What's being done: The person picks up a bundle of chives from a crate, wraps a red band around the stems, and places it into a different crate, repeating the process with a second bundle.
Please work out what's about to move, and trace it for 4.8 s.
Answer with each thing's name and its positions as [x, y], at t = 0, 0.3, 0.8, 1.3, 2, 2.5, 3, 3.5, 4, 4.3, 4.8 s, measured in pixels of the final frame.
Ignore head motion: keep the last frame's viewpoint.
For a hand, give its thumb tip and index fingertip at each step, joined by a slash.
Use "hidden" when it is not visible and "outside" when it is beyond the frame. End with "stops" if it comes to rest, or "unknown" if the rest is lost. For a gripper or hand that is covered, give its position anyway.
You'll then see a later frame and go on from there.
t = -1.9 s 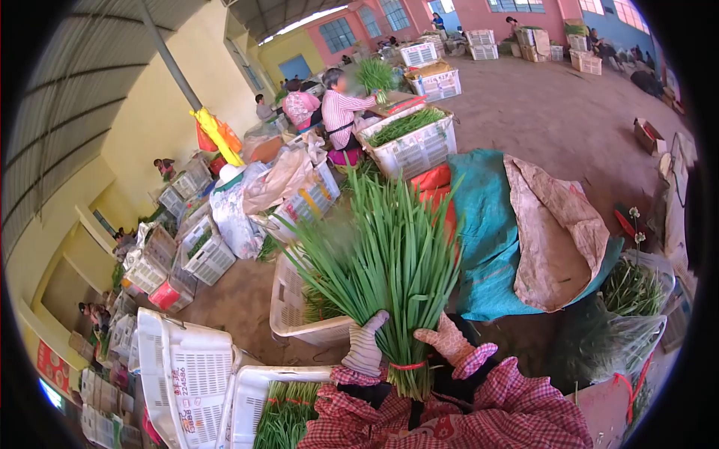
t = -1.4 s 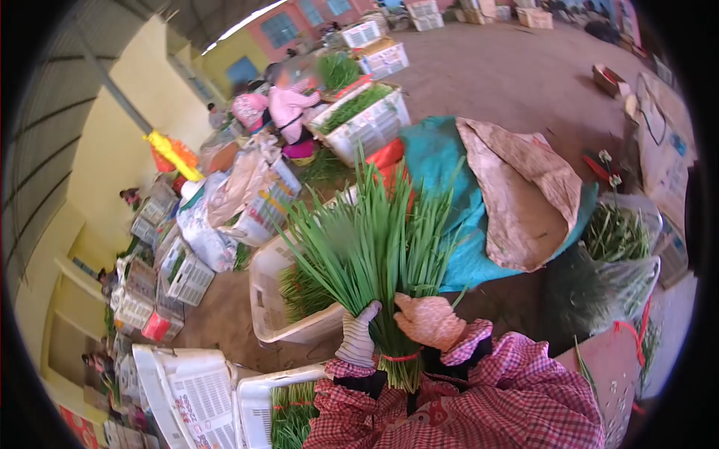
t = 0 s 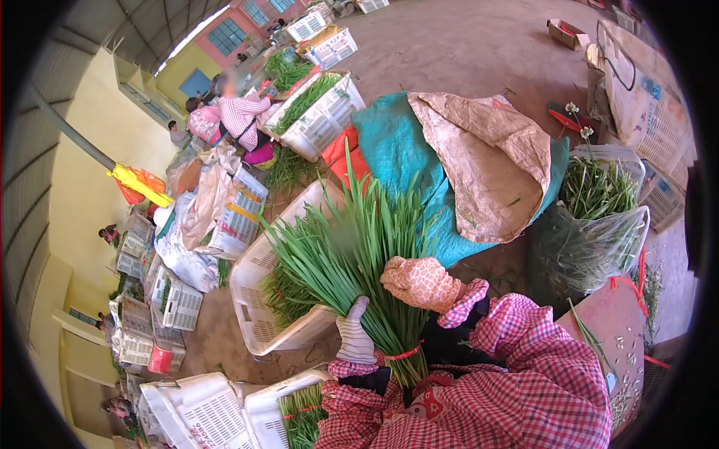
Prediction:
right hand: [389, 287]/[386, 281] [398, 277]/[398, 272] [394, 264]/[394, 258] [390, 271]/[390, 264] [400, 279]/[402, 281] [459, 271]/[459, 275] [403, 307]/[402, 303] [406, 290]/[400, 284] [412, 290]/[410, 283] [410, 280]/[412, 275] [405, 266]/[407, 267]

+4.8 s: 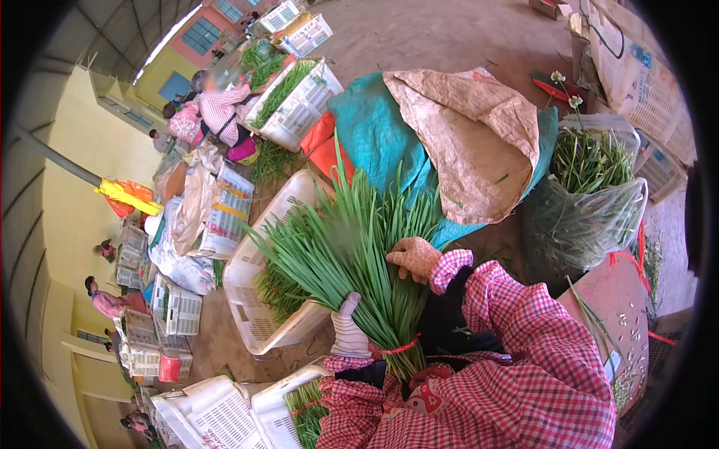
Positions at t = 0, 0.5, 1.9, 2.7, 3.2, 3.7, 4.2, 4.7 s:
bundle of green chives with red band: [361, 272] [360, 270] [362, 271] [360, 274] [352, 263] [361, 269] [357, 273] [322, 291]
left hand: [355, 295]/[356, 280] [357, 294]/[356, 277] [354, 294]/[358, 277] [350, 296]/[349, 280] [356, 292]/[345, 273] [356, 303]/[347, 279] [361, 305]/[351, 284] [294, 299]/[304, 288]
right hand: [390, 255]/[393, 256] [391, 255]/[392, 250] [382, 259]/[380, 253] [398, 258]/[402, 260] [413, 258]/[415, 261] [469, 302]/[448, 277] [370, 245]/[374, 234] [448, 270]/[428, 225]

